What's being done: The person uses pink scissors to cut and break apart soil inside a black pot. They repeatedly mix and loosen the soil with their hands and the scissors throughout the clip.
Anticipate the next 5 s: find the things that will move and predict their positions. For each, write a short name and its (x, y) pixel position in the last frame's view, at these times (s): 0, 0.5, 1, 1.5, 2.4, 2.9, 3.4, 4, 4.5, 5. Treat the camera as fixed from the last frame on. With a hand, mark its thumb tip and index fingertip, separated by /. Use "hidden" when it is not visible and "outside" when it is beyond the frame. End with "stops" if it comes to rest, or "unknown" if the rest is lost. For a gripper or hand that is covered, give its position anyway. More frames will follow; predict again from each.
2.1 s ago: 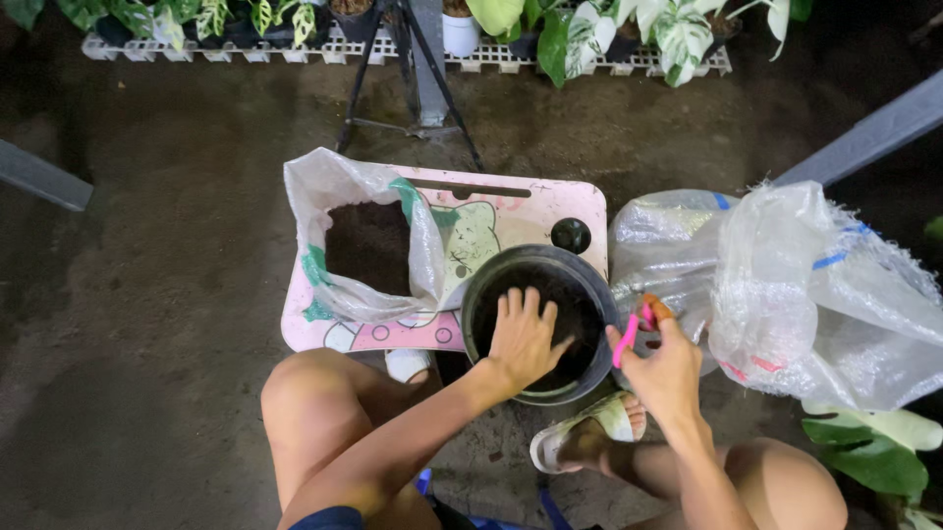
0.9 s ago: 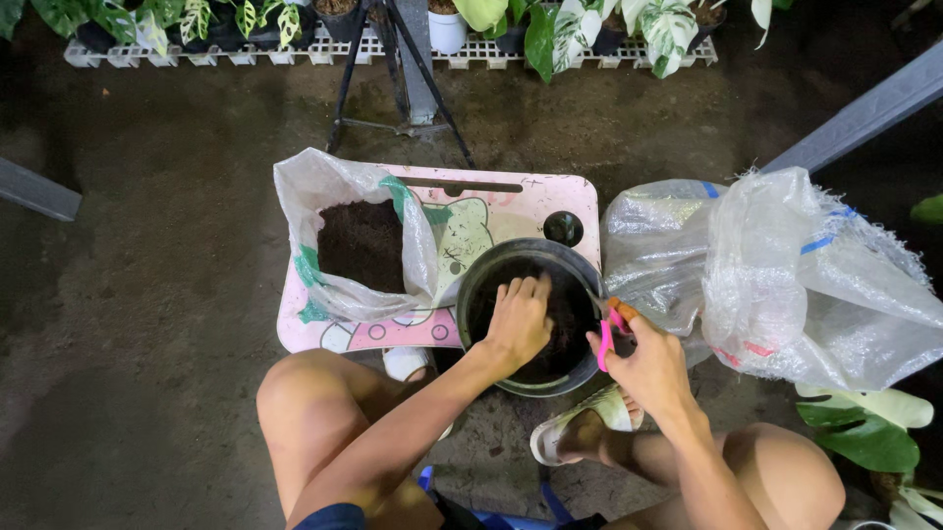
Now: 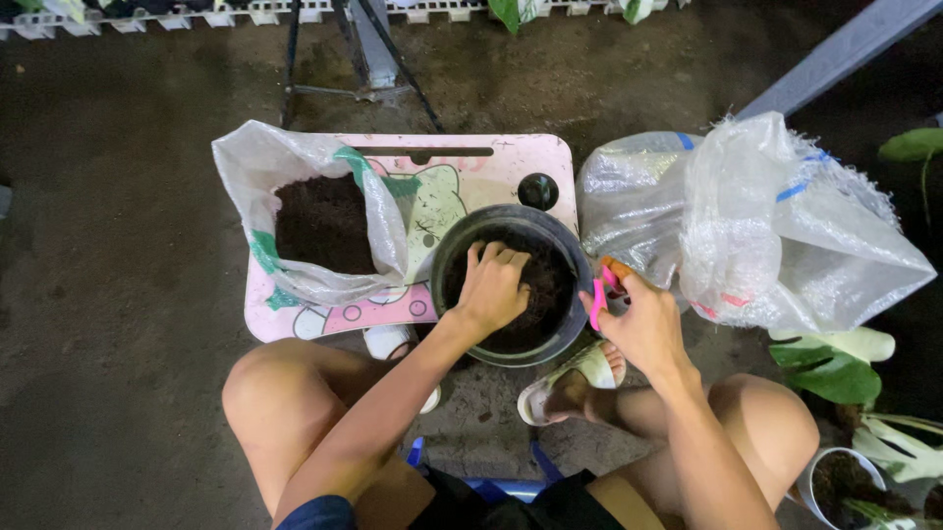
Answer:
pink and orange scissors: (601, 286) (595, 293) (597, 293) (589, 293) (589, 298) (562, 316) (546, 314) (539, 311) (535, 314) (533, 306)
left hand: (522, 288)/(524, 256) (530, 257)/(527, 250) (539, 261)/(515, 258) (540, 245)/(519, 262) (527, 248)/(530, 264) (528, 253)/(529, 242) (521, 278)/(519, 277) (512, 276)/(506, 274) (511, 265)/(505, 250) (513, 268)/(509, 264)
right hand: (586, 296)/(608, 266) (573, 313)/(603, 290) (574, 311)/(589, 291) (569, 314)/(585, 294) (566, 321)/(574, 300) (544, 337)/(540, 333) (530, 338)/(530, 331) (518, 330)/(535, 340) (513, 334)/(522, 341) (509, 326)/(531, 335)

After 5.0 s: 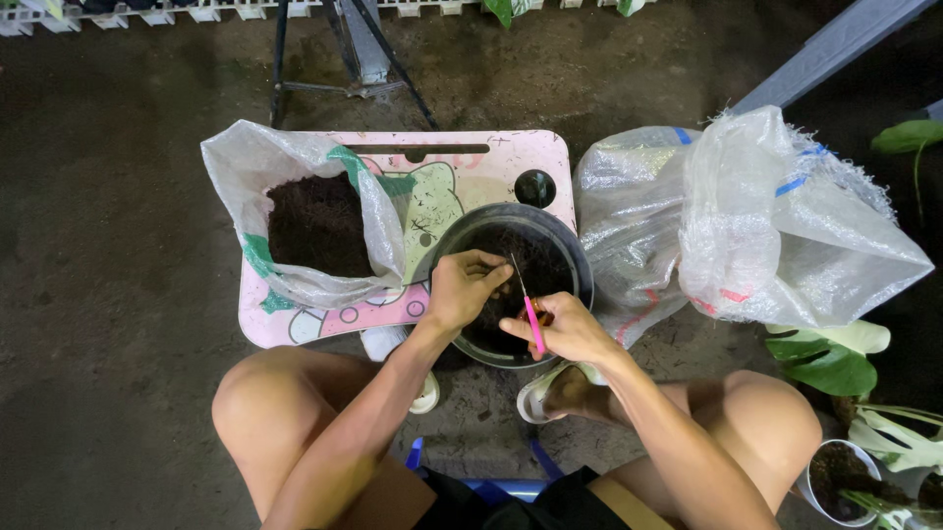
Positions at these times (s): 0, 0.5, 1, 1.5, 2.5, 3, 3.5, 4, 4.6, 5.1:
right hand: (506, 327)/(528, 335) (503, 323)/(524, 332) (502, 327)/(518, 333) (508, 312)/(519, 325) (502, 325)/(514, 327) (504, 320)/(511, 316) (506, 325)/(515, 326) (504, 330)/(513, 324) (503, 316)/(522, 331) (502, 327)/(512, 325)

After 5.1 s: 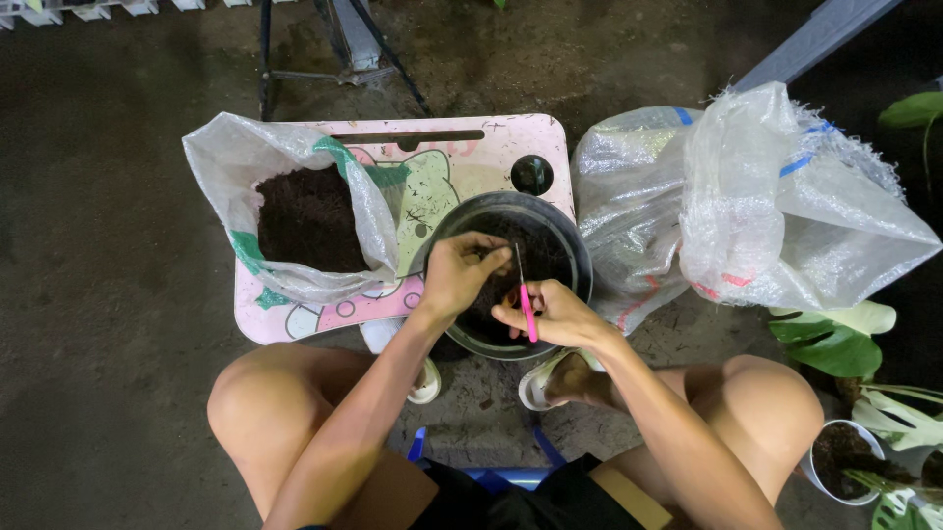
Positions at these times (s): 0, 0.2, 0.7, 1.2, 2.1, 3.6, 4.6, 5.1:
left hand: (506, 251)/(505, 247) (509, 261)/(507, 257) (500, 264)/(500, 264) (485, 244)/(493, 230) (499, 263)/(491, 250) (500, 262)/(496, 254) (484, 252)/(487, 235) (499, 263)/(497, 257)

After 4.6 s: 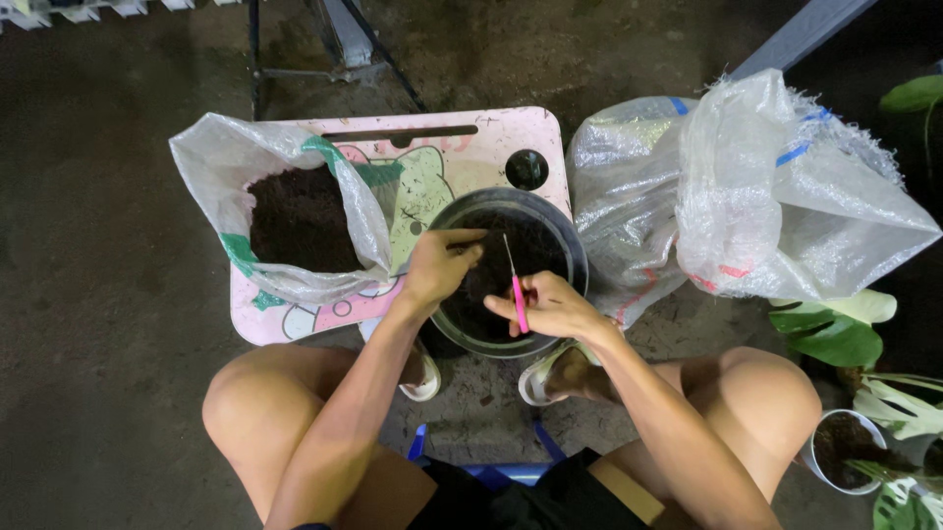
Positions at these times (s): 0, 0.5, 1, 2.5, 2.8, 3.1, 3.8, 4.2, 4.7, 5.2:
pink and orange scissors: (517, 286) (513, 290) (513, 287) (600, 271) (594, 274) (586, 273) (587, 274) (586, 274) (562, 284) (534, 292)
left hand: (479, 252)/(483, 235) (495, 263)/(493, 257) (488, 260)/(488, 254) (513, 270)/(491, 224) (509, 242)/(507, 227) (516, 226)/(503, 234) (495, 204)/(492, 239) (503, 212)/(504, 204) (489, 217)/(516, 239) (498, 237)/(493, 226)
right hand: (491, 305)/(509, 315) (491, 316)/(508, 320) (493, 308)/(519, 322) (572, 291)/(590, 266) (569, 294)/(588, 266) (562, 299)/(580, 274) (563, 300)/(582, 278) (562, 302)/(582, 278) (544, 316)/(556, 295) (516, 314)/(527, 312)

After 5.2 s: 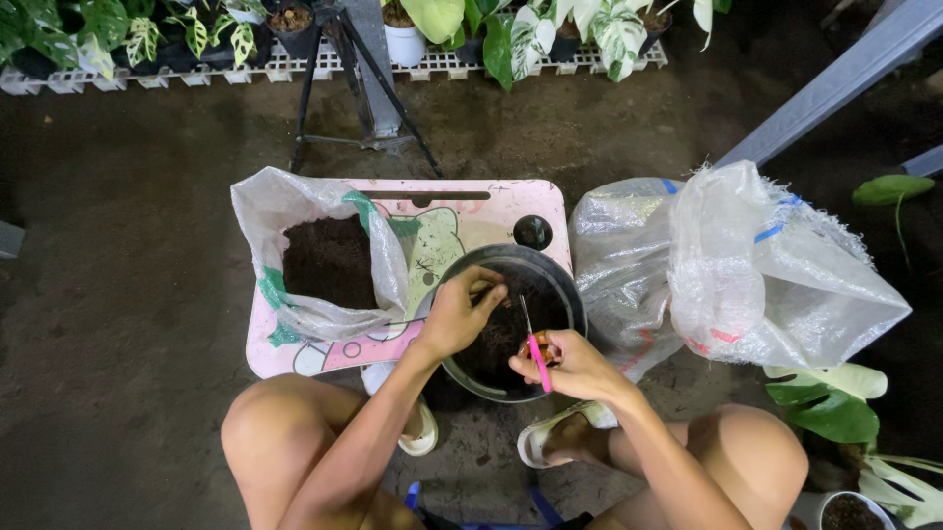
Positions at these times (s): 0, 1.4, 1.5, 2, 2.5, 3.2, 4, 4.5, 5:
pink and orange scissors: (533, 344) (520, 336) stops
left hand: (502, 290)/(498, 281) (501, 297)/(494, 291) (499, 301)/(491, 296) (496, 308)/(491, 301) (492, 308)/(487, 300) (500, 291)/(496, 286) (499, 302)/(496, 299) (501, 307)/(504, 303) (496, 290)/(489, 285)
right hand: (515, 364)/(526, 364) (499, 356)/(509, 354) (497, 354)/(510, 354) (496, 355)/(511, 356) (493, 352)/(514, 366) (494, 354)/(514, 363) (500, 351)/(516, 354) (497, 347)/(512, 357) (494, 356)/(511, 363)

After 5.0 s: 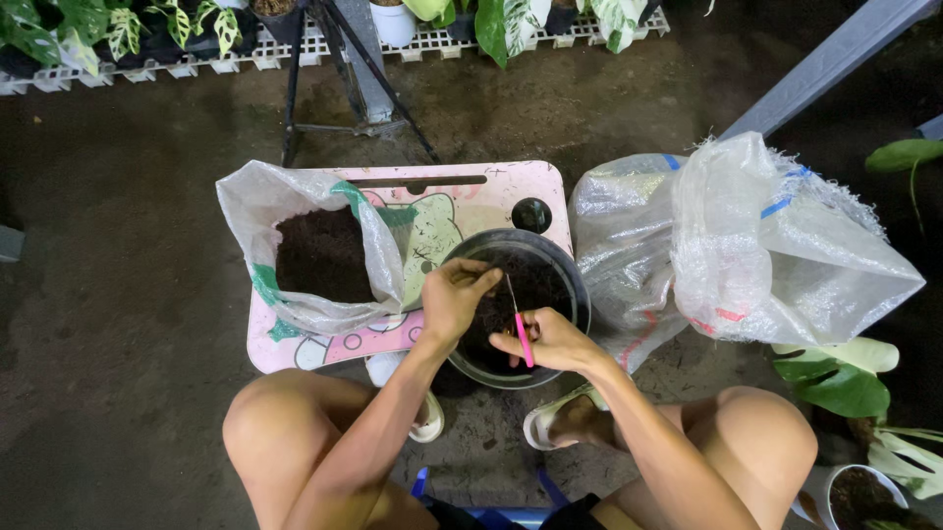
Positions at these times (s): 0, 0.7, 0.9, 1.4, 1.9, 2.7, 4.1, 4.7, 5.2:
left hand: (495, 274)/(488, 269) (504, 286)/(499, 278) (497, 287)/(493, 277) (497, 294)/(495, 284) (495, 283)/(494, 276) (491, 272)/(480, 256) (495, 290)/(497, 285) (494, 296)/(493, 290) (499, 290)/(491, 273)

